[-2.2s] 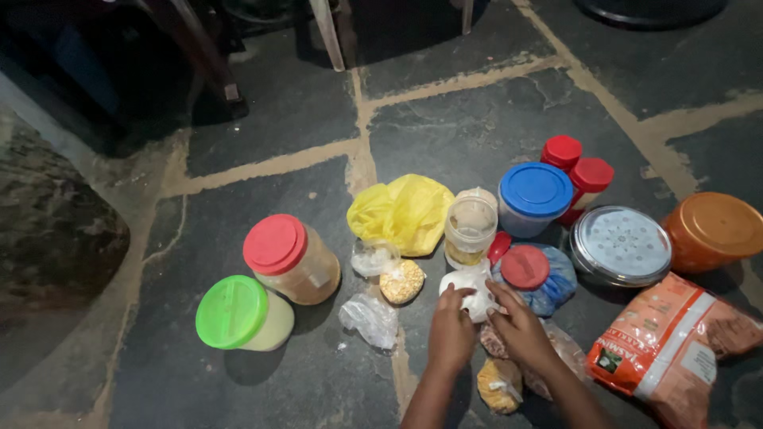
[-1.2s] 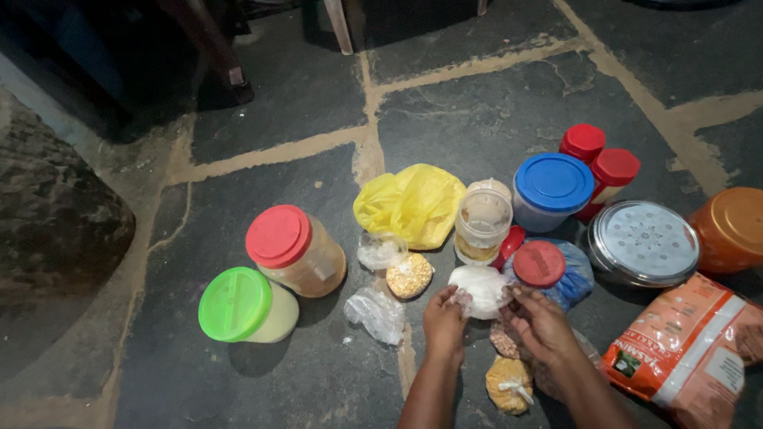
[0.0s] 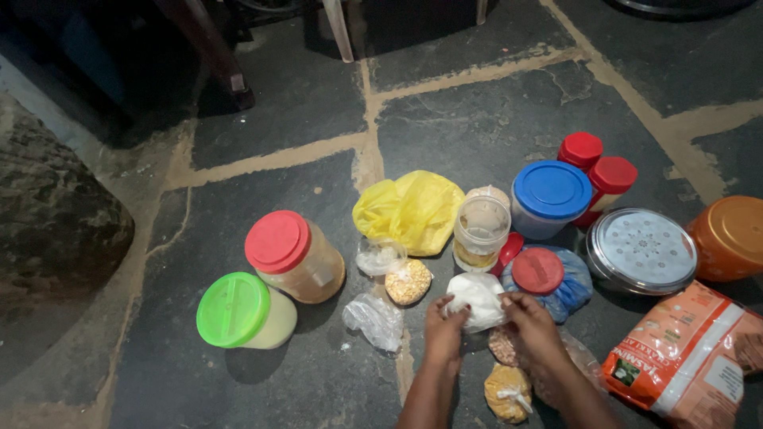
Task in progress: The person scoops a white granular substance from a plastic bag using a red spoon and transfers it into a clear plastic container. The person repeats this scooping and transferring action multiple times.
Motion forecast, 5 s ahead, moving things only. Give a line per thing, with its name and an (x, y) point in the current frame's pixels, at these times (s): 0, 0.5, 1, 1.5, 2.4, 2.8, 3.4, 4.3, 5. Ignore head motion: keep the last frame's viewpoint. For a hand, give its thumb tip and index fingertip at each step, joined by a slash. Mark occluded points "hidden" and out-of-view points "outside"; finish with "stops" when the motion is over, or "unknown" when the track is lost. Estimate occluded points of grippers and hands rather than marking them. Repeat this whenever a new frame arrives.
left hand: (467, 309)/(452, 293) (446, 303)/(439, 304) (443, 304)/(436, 297) (440, 311)/(441, 305) (456, 316)/(467, 312) (459, 316)/(458, 284) (455, 320)/(449, 289) (458, 317)/(446, 298) (456, 325)/(437, 299)
right hand: (505, 301)/(500, 297) (519, 299)/(511, 292) (509, 308)/(495, 297) (512, 302)/(509, 292) (504, 303)/(501, 291) (489, 312)/(497, 291) (501, 320)/(495, 290) (500, 308)/(493, 298) (507, 306)/(511, 299)

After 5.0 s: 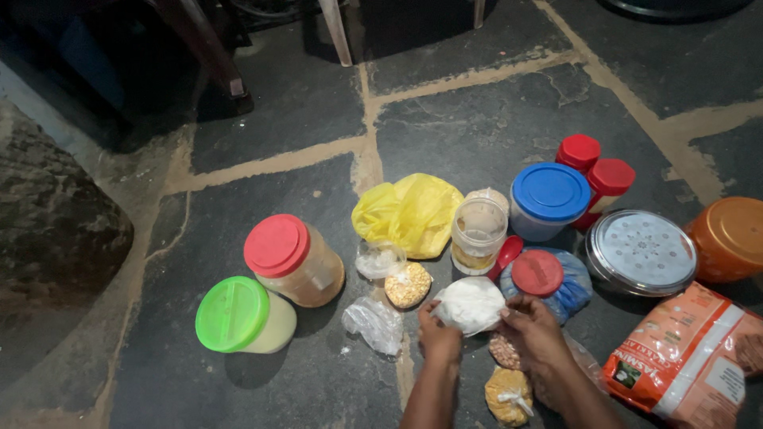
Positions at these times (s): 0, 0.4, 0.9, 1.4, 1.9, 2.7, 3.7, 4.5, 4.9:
left hand: (456, 329)/(435, 303) (455, 330)/(425, 312) (459, 311)/(460, 338) (453, 315)/(449, 322) (453, 322)/(452, 318) (442, 314)/(438, 311) (443, 287)/(438, 276) (453, 281)/(449, 280) (443, 283)/(439, 278)
right hand: (506, 309)/(510, 302) (494, 320)/(509, 310) (503, 323)/(510, 307) (504, 332)/(489, 321) (493, 326)/(495, 316) (501, 321)/(490, 292) (509, 292)/(501, 288) (522, 282)/(518, 272) (494, 283)/(483, 276)

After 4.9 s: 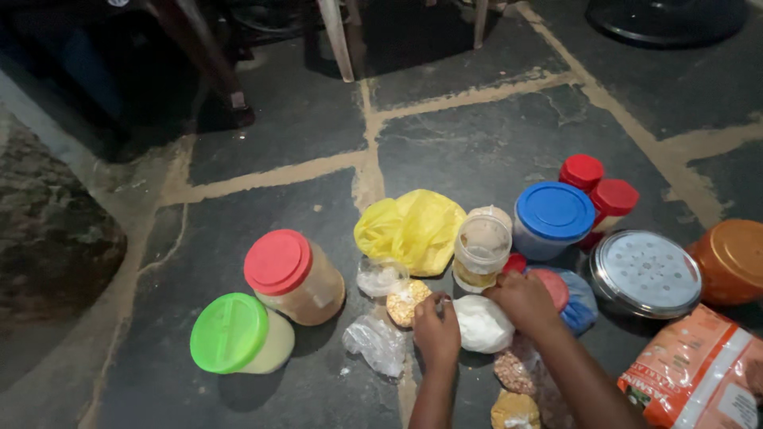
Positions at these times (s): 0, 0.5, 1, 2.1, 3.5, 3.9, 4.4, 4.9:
red plastic spoon: (514, 263) (509, 263) (533, 259) (514, 308) (501, 321) stops
left hand: (446, 301)/(442, 296) (448, 298)/(437, 290) (478, 274)/(471, 241) (483, 374)/(449, 313) (487, 388)/(450, 325) stops
right hand: (496, 302)/(486, 294) (497, 302)/(486, 295) (511, 294)/(508, 289) (538, 337)/(532, 316) (519, 334)/(512, 320) (517, 331)/(507, 323) (511, 326)/(512, 314) (525, 320)/(517, 314)

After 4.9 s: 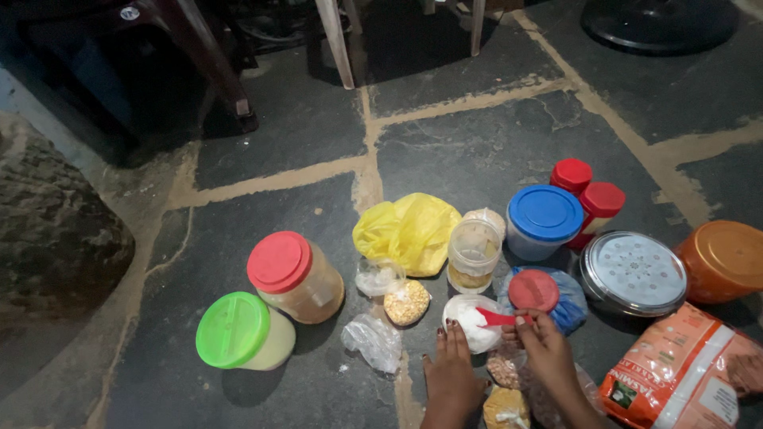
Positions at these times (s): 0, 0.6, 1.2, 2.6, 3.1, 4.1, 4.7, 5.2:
red plastic spoon: (496, 318) (494, 319) (493, 317) (506, 251) (483, 241) (511, 311) (502, 324) (502, 324)
right hand: (522, 320)/(515, 314) (527, 317)/(517, 315) (528, 319)/(519, 315) (555, 264)/(544, 258) (504, 261)/(501, 247) (542, 331)/(537, 315) (517, 333)/(517, 320) (526, 328)/(523, 319)

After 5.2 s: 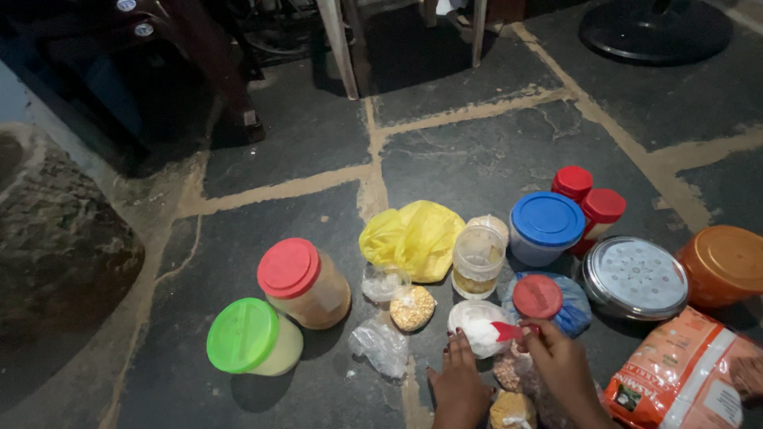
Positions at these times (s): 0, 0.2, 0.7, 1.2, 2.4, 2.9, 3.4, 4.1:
left hand: (496, 392)/(456, 332) (493, 392)/(457, 333) (493, 393)/(458, 333) (491, 393)/(459, 331) (474, 354)/(468, 360) (474, 346)/(470, 355) (466, 351)/(461, 348) (492, 391)/(453, 342)
right hand: (531, 336)/(528, 326) (531, 333)/(525, 326) (533, 332)/(524, 329) (531, 333)/(522, 328) (543, 326)/(535, 324) stops

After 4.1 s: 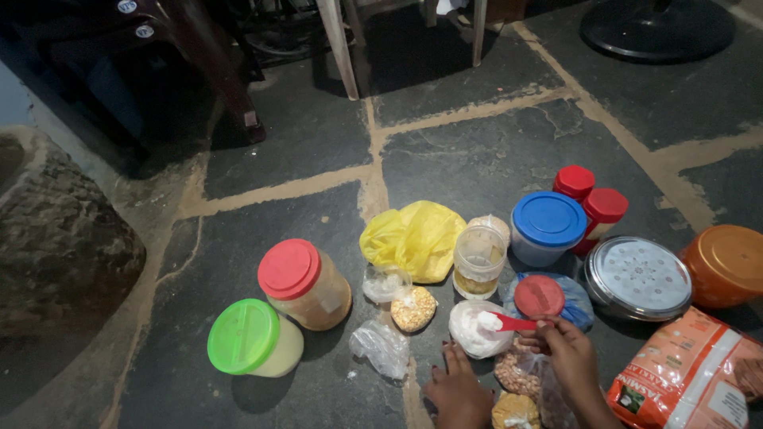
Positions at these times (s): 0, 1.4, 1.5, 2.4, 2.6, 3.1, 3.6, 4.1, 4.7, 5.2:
red plastic spoon: (510, 323) (510, 309) (511, 297) (491, 248) (509, 258) (512, 325) (504, 326) stops
right hand: (545, 323)/(535, 321) (554, 312)/(540, 308) (560, 299)/(546, 295) (507, 289)/(501, 262) (537, 294)/(536, 274) (537, 345)/(534, 328) (516, 344)/(517, 328) (518, 343)/(519, 330) stops

